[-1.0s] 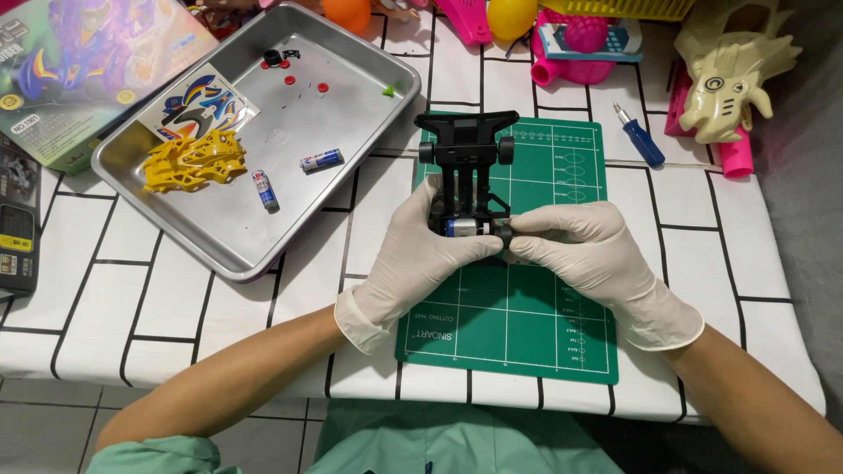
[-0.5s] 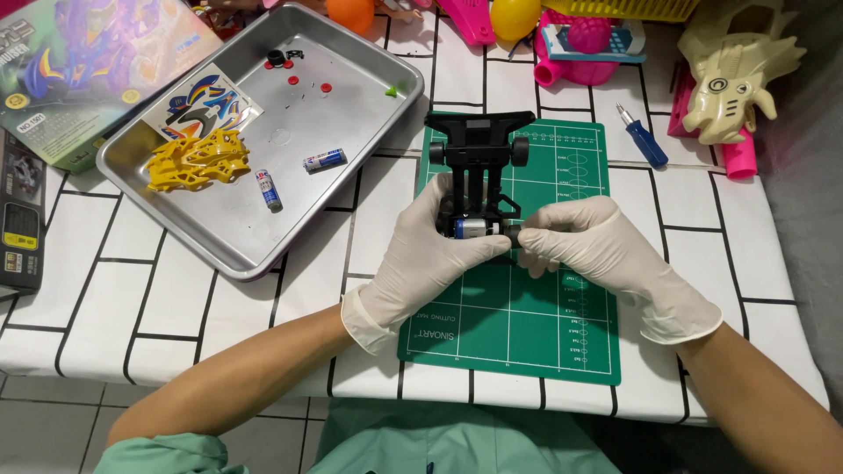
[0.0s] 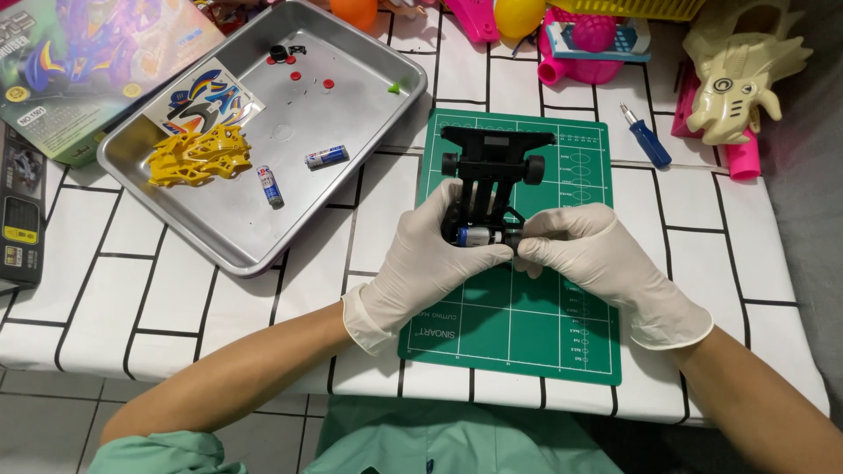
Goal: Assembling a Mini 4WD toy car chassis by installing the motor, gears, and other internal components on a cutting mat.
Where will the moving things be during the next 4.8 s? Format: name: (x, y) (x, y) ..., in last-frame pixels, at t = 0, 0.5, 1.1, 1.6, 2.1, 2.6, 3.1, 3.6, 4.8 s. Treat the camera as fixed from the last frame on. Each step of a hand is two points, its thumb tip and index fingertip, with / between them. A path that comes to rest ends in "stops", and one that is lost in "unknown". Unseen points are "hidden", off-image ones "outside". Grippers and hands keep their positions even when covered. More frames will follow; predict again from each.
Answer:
left hand: (514, 251)/(489, 204) (515, 242)/(485, 195) (512, 258)/(490, 212) (516, 262)/(491, 215) (521, 243)/(489, 184) (513, 244)/(484, 181) (518, 250)/(486, 182) stops
right hand: (507, 247)/(509, 249) (509, 243)/(519, 254) (507, 256)/(507, 259) (507, 257)/(511, 266) (518, 237)/(517, 246) (517, 253)/(516, 243) (521, 242)/(519, 243) (517, 243)/(518, 254) (517, 240)/(518, 242)

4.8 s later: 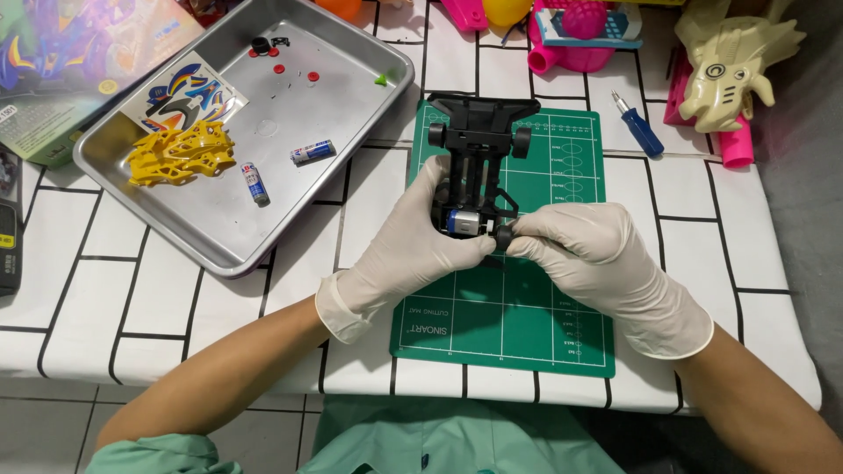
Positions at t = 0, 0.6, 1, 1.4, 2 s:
black toy car chassis: (476, 172) (472, 184) (475, 188) (475, 188) (463, 158)
small black wheel: (503, 237) (500, 246) (500, 246) (497, 243) (505, 212)
left hand: (505, 244)/(481, 179) (493, 252)/(482, 196) (488, 250)/(474, 201) (484, 248)/(470, 202) (478, 191)/(470, 154)
right hand: (510, 234)/(511, 236) (502, 244)/(511, 249) (500, 243)/(513, 250) (498, 242)/(507, 245) (512, 224)/(505, 200)

